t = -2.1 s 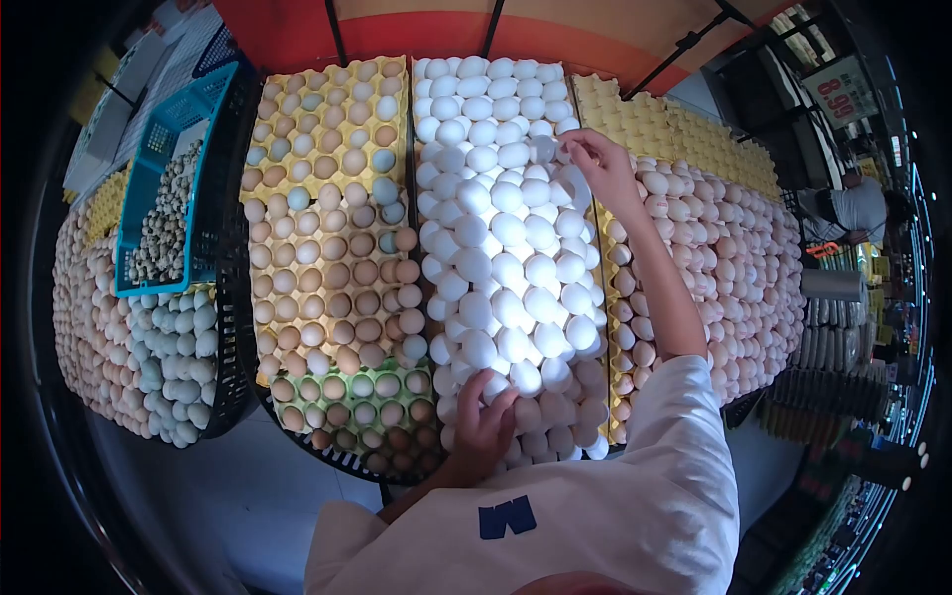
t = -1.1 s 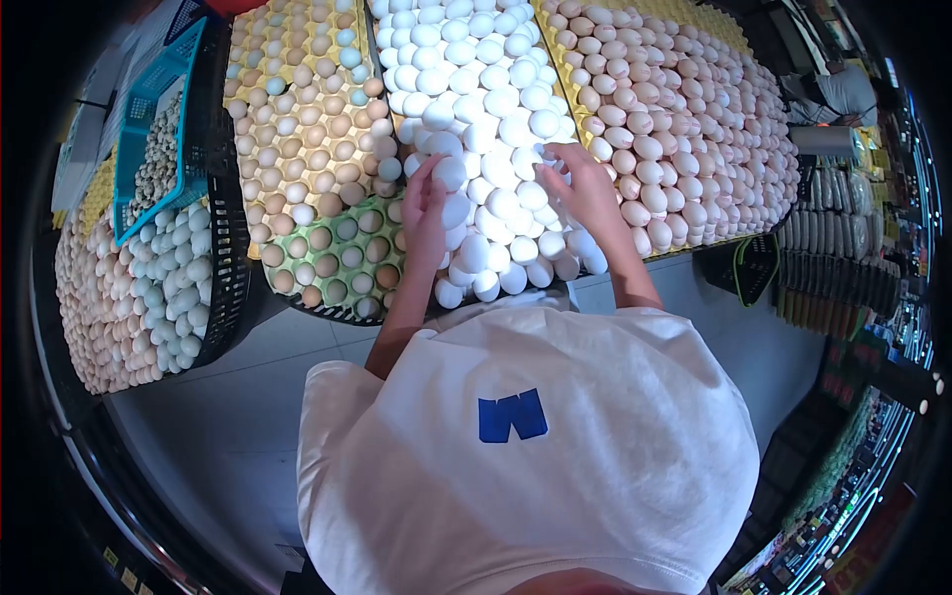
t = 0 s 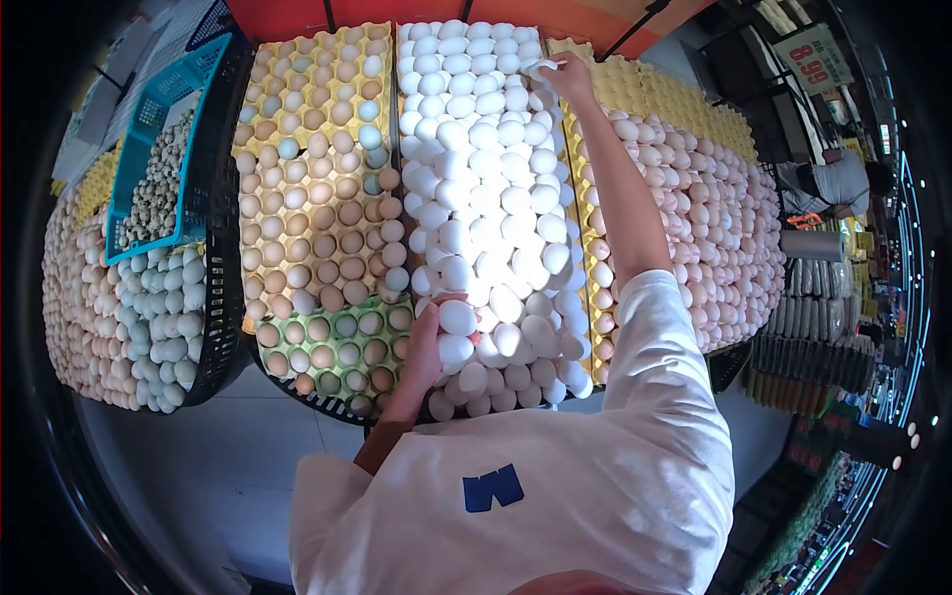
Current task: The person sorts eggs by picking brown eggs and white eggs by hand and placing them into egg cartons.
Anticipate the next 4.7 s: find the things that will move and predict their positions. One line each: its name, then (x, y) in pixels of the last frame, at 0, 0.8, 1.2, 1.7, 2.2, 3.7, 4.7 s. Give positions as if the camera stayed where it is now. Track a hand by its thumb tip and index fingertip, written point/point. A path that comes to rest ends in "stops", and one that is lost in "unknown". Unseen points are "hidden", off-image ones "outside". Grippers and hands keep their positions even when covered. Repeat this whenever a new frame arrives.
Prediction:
white egg: (457, 317) (456, 317) (459, 280) (520, 72) (509, 75) (511, 75) hidden
white egg: (454, 351) (454, 349) (455, 317) (438, 321) (403, 331) stops
left hand: (428, 301)/(464, 299) (428, 300)/(462, 298) (423, 264)/(453, 258) (421, 295)/(447, 296) (385, 309)/(406, 308) stops
right hand: (534, 71)/(549, 61) (540, 68)/(556, 66) (455, 306)/(438, 264) (512, 74)/(525, 57) (505, 89)/(515, 63) (504, 81)/(514, 68) (517, 62)/(521, 63)

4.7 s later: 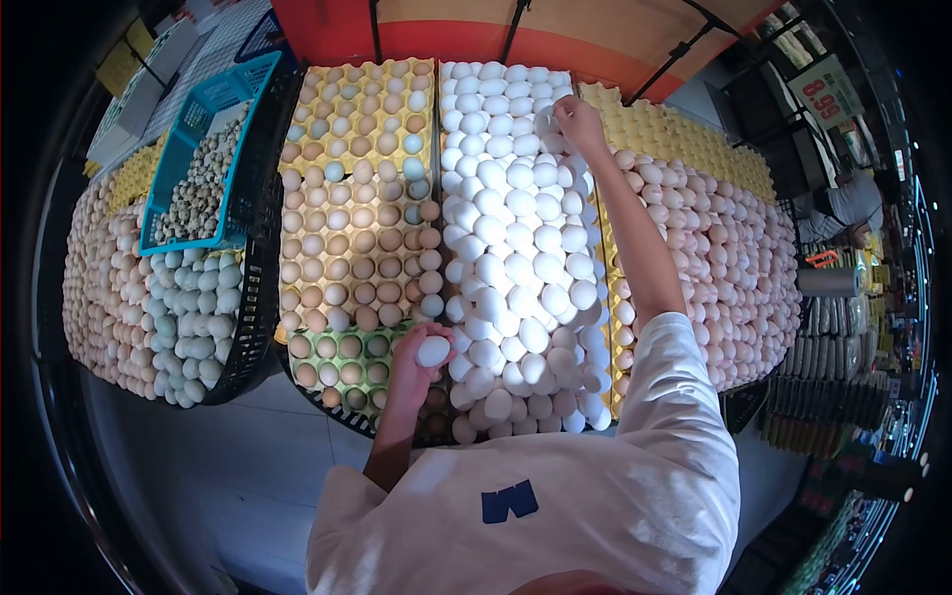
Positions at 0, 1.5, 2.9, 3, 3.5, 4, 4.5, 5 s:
white egg: (433, 351) (539, 79) hidden hidden hidden hidden hidden hidden
white egg: hidden hidden hidden hidden (558, 371) (572, 180) (515, 71) (507, 71)
white egg: hidden hidden hidden hidden (535, 373) (524, 368) (523, 370) (513, 361)
left hand: (420, 331)/(436, 330) (481, 358)/(476, 333) (486, 369)/(485, 347) (486, 373)/(488, 353) (533, 387)/(541, 362) (531, 384)/(526, 354) (523, 388)/(520, 350) (515, 378)/(516, 348)
right hand: (552, 107)/(555, 107) (527, 79)/(539, 69) (598, 284)/(592, 274) (601, 327)/(600, 314) (556, 382)/(554, 359) (574, 185)/(578, 163) (511, 71)/(523, 58) (511, 93)/(510, 87)

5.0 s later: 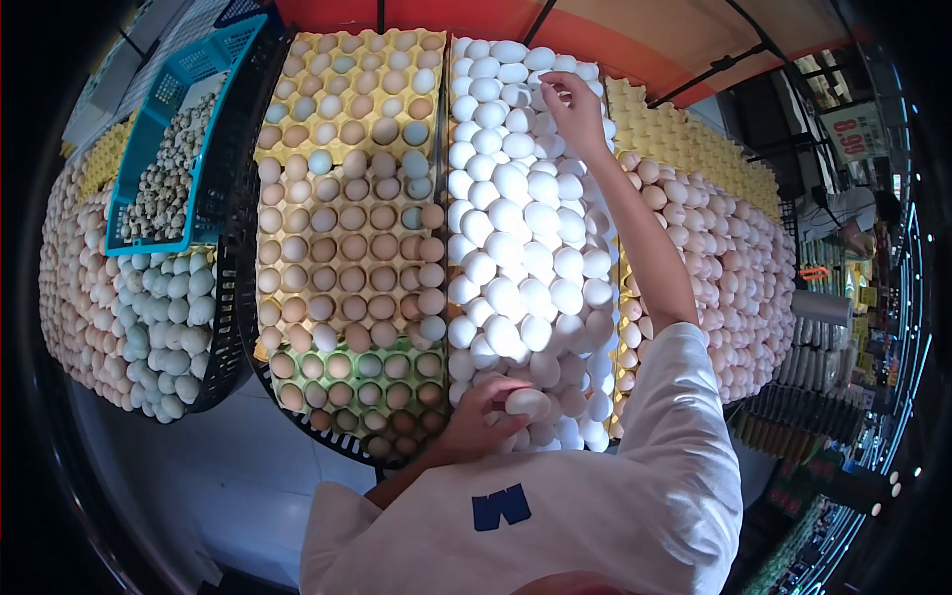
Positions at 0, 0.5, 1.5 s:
white egg: (527, 403) (509, 296) (582, 65)
left hand: (528, 422)/(530, 389) (498, 317)/(494, 283) (489, 425)/(494, 410)
right hand: (544, 87)/(542, 79) (516, 325)/(495, 282) (575, 54)/(585, 55)

